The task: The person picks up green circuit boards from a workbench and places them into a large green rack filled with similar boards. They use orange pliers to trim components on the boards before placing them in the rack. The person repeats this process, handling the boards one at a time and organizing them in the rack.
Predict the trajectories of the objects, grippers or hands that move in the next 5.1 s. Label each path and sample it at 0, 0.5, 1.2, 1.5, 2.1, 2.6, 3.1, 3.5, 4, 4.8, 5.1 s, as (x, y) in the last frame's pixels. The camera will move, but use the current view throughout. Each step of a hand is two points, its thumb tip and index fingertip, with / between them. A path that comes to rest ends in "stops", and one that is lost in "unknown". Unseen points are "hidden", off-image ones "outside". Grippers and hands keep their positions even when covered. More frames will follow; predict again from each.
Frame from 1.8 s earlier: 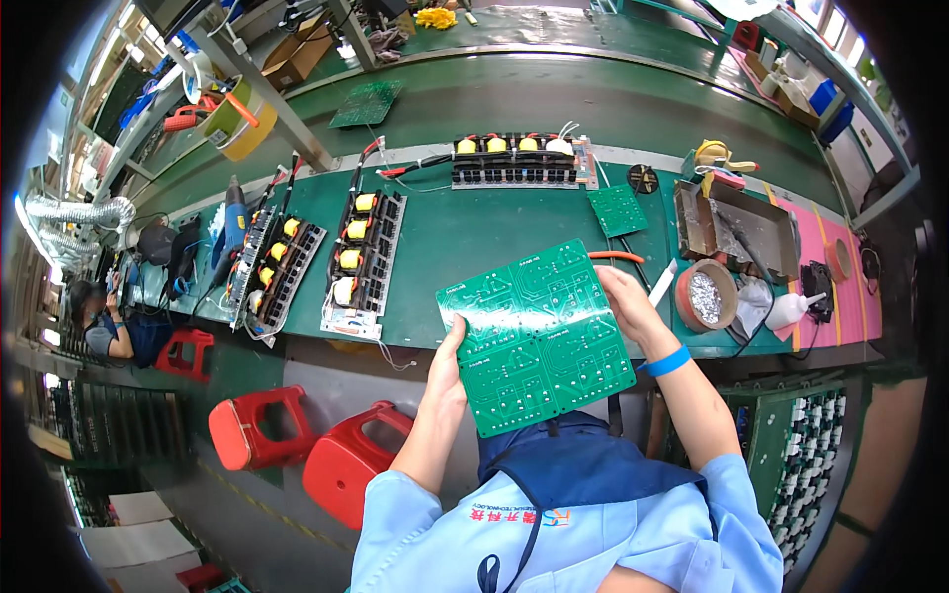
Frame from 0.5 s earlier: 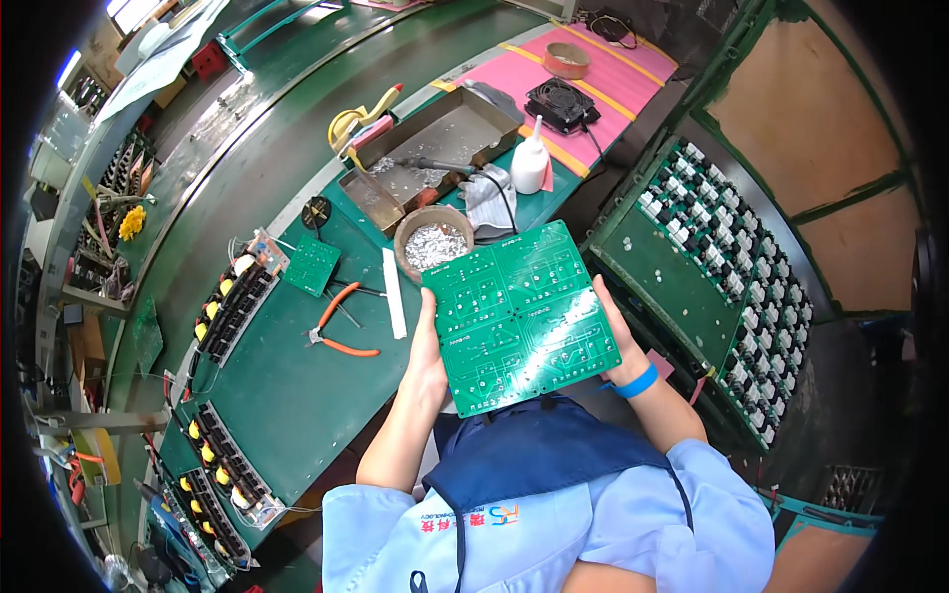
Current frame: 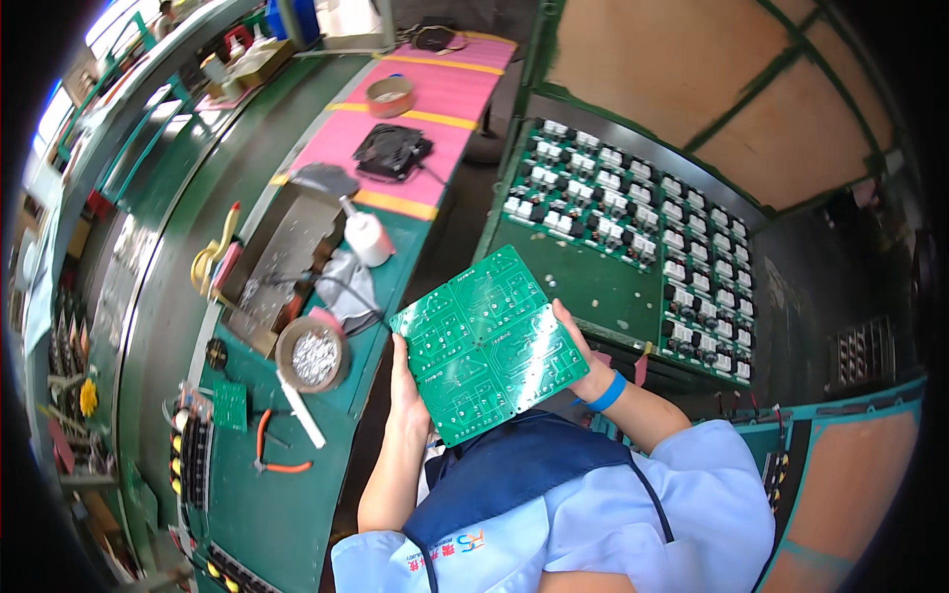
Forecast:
large green circuit board: (489, 345) (577, 287) (602, 257) (596, 288) (618, 302) stops
left hand: (394, 331)/(444, 325) (453, 324)/(471, 326) (481, 338)/(491, 340) (500, 332)/(510, 337) (514, 347)/(521, 352) (513, 358)/(519, 365) (571, 402)/(567, 379) (535, 418)/(531, 408) (534, 446)/(528, 452) (556, 479)/(559, 470) (539, 433)/(542, 430)
right hand: (555, 298)/(511, 310) (632, 262)/(598, 259) (639, 274)/(610, 260) (595, 344)/(591, 298) (612, 355)/(613, 317) (607, 350)/(612, 315) (526, 321)/(516, 320) (481, 343)/(477, 343) (423, 391)/(426, 385) (479, 365)/(483, 364) (583, 298)/(609, 287)

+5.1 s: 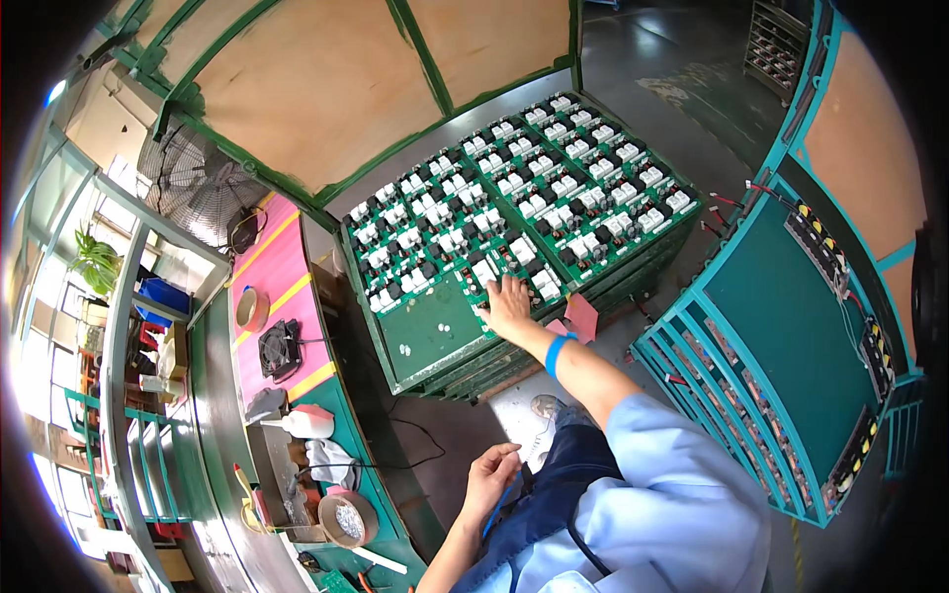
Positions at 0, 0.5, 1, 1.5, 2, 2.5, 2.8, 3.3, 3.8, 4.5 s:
large green circuit board: (463, 225) (463, 225) (463, 225) (463, 225) (463, 225) (470, 231) (486, 230) (483, 230) stops
left hand: (516, 455)/(521, 448) (515, 451)/(523, 446) (504, 428)/(513, 426) (492, 392)/(496, 392) (453, 303)/(445, 287) (454, 275)/(449, 248) (472, 265)/(468, 244) (463, 265)/(460, 246) (461, 271)/(456, 256) (456, 234)/(456, 212)
right hand: (481, 312)/(490, 283) (474, 314)/(479, 281) (514, 347)/(481, 323) (539, 323)/(507, 313) (544, 323)/(508, 307) (543, 325)/(509, 305) (553, 319)/(521, 303) (552, 319)/(518, 301) (549, 322)/(517, 303) (534, 308)/(521, 276)

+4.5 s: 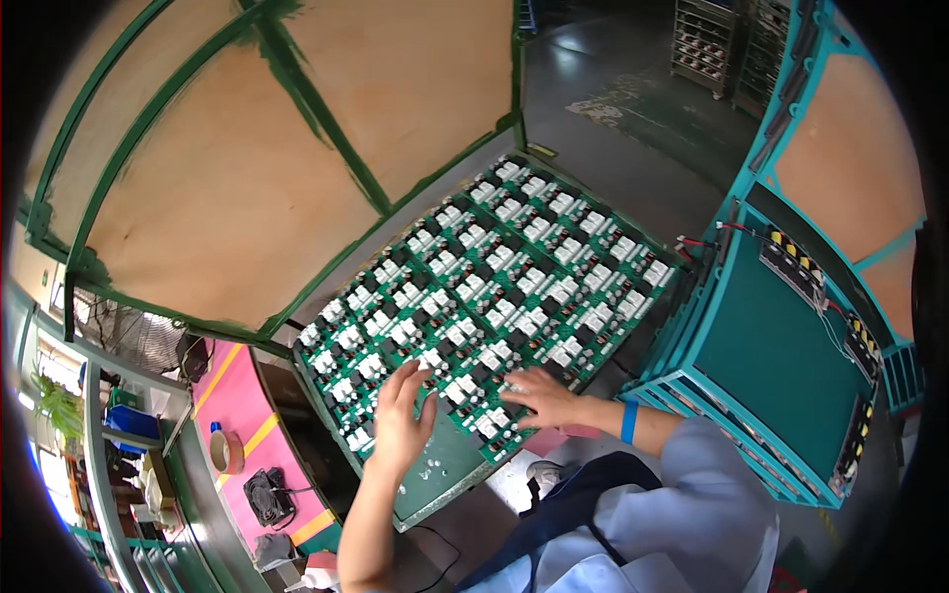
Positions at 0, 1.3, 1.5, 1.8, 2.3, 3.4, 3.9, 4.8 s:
left hand: (432, 398)/(427, 376) outside outside outside outside unknown
right hand: (523, 425)/(503, 397) (611, 302)/(622, 286) (614, 297)/(628, 289) (623, 300)/(633, 282) (554, 334)/(552, 307) (494, 410)/(481, 392) (492, 417)/(479, 395) (517, 452)/(475, 427)

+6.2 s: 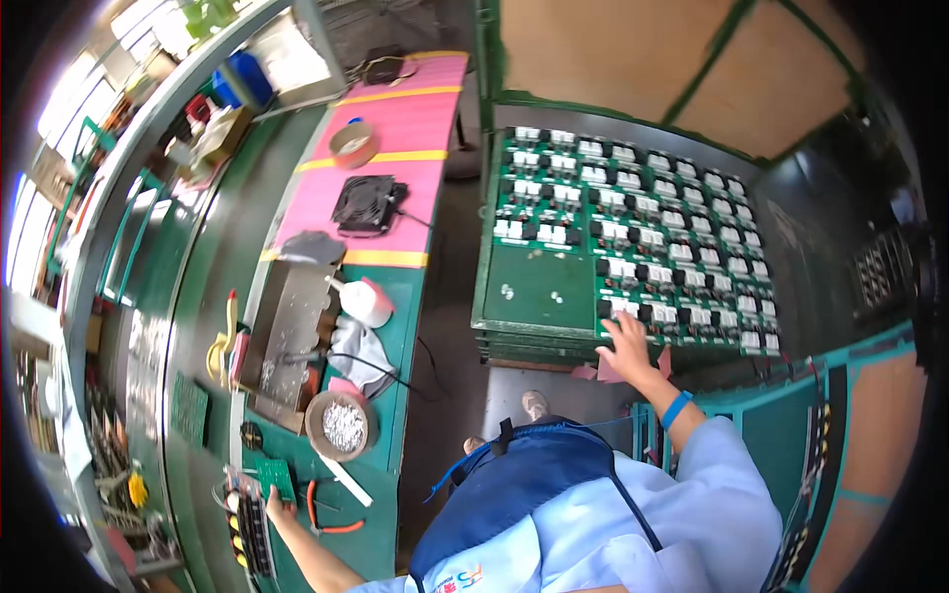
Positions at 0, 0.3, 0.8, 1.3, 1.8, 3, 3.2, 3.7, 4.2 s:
large green circuit board: (190, 409) (190, 409) (190, 409) (190, 409) (190, 409) (190, 409) (188, 378) (176, 378) (160, 439)
small green circuit board: (274, 479) (271, 470) (241, 492) (354, 449) (350, 475) (283, 441) (294, 431) (309, 456) (365, 472)
left hand: (266, 481)/(273, 483) (258, 472)/(264, 475) (237, 505)/(242, 497) (354, 444)/(352, 424) (374, 441)/(378, 418) (223, 397)/(225, 395) (218, 390)/(222, 390) (219, 375)/(220, 379) (188, 469)/(186, 456)
right hand: (602, 354)/(607, 324) (552, 401)/(552, 384) (505, 420)/(496, 404) (460, 403)/(445, 394) (423, 425)/(402, 405) (385, 404)/(382, 383) (394, 407)/(393, 387) (397, 429)/(399, 405) (435, 446)/(416, 425)

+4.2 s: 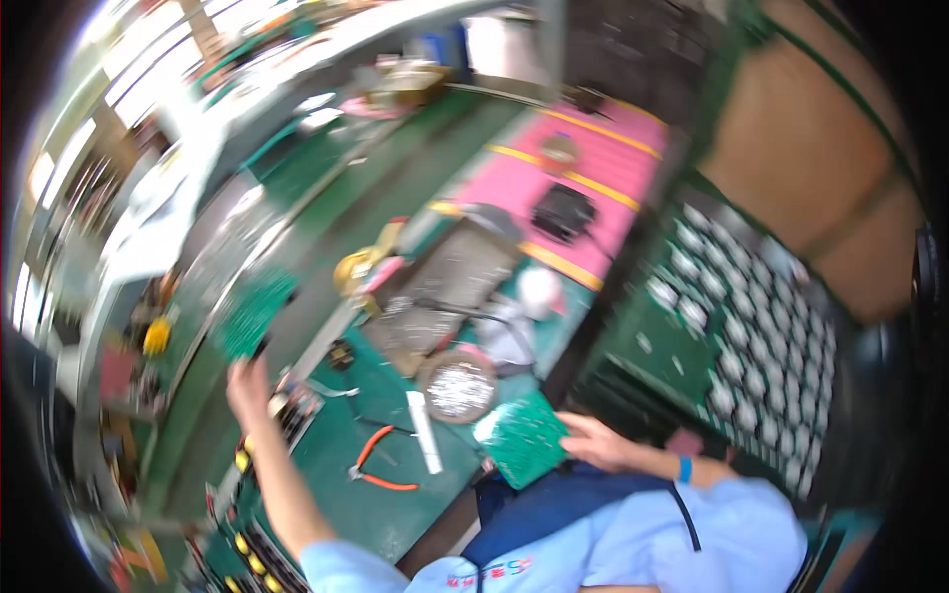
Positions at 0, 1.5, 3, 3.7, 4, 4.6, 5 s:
large green circuit board: (255, 311) (284, 591) (352, 554) (344, 549) (344, 553) (345, 546) (349, 539)
small green circuit board: (523, 439) hidden (348, 520) stops
left hand: (242, 358)/(247, 345) outside/(325, 584) (367, 517)/(364, 494) (360, 517)/(357, 492) (360, 515)/(357, 492) (358, 507)/(360, 489) (359, 506)/(362, 489)
right hand: (561, 443)/(541, 420) (381, 510)/(368, 497) (454, 424)/(426, 426) (444, 410)/(413, 426) (438, 413)/(406, 431) (429, 418)/(402, 436) (427, 418)/(403, 436)

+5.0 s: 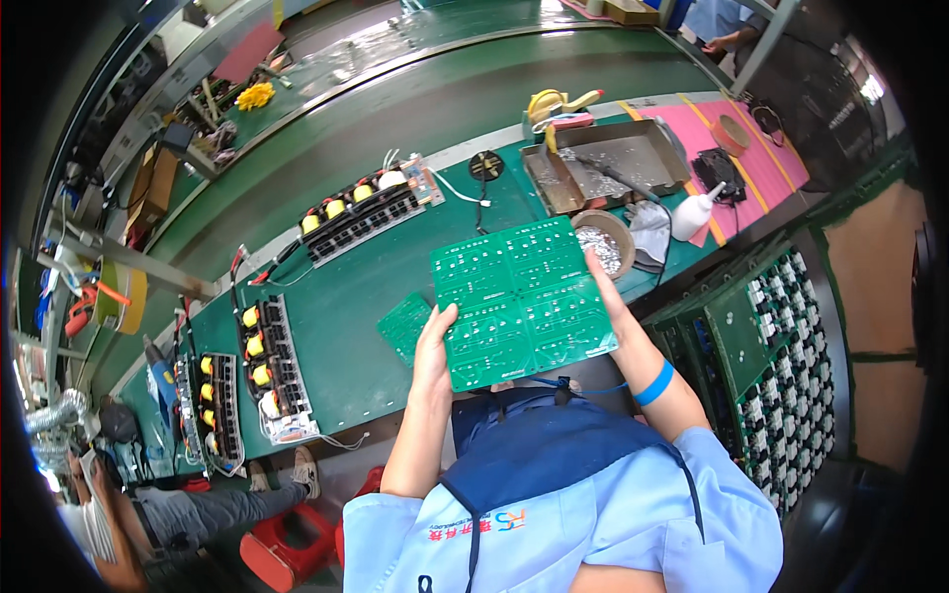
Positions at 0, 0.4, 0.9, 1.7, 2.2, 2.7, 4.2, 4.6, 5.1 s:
large green circuit board: (522, 302) (520, 304) (518, 309) (534, 312) (636, 319) (745, 363) (730, 341) stops
left hand: (453, 308)/(458, 295) (458, 312)/(459, 297) (464, 325)/(459, 301) (460, 309)/(473, 294) (580, 293)/(589, 286) (741, 292)/(719, 324) (701, 353)/(736, 349) (753, 305)/(777, 313) unknown
right hand: (588, 248)/(545, 257) (585, 248)/(540, 254) (585, 252)/(543, 256) (607, 264)/(567, 263) (698, 297)/(666, 289) (783, 389)/(770, 356) (711, 389)/(727, 370) (706, 382)/(720, 365) (700, 368)/(728, 354)

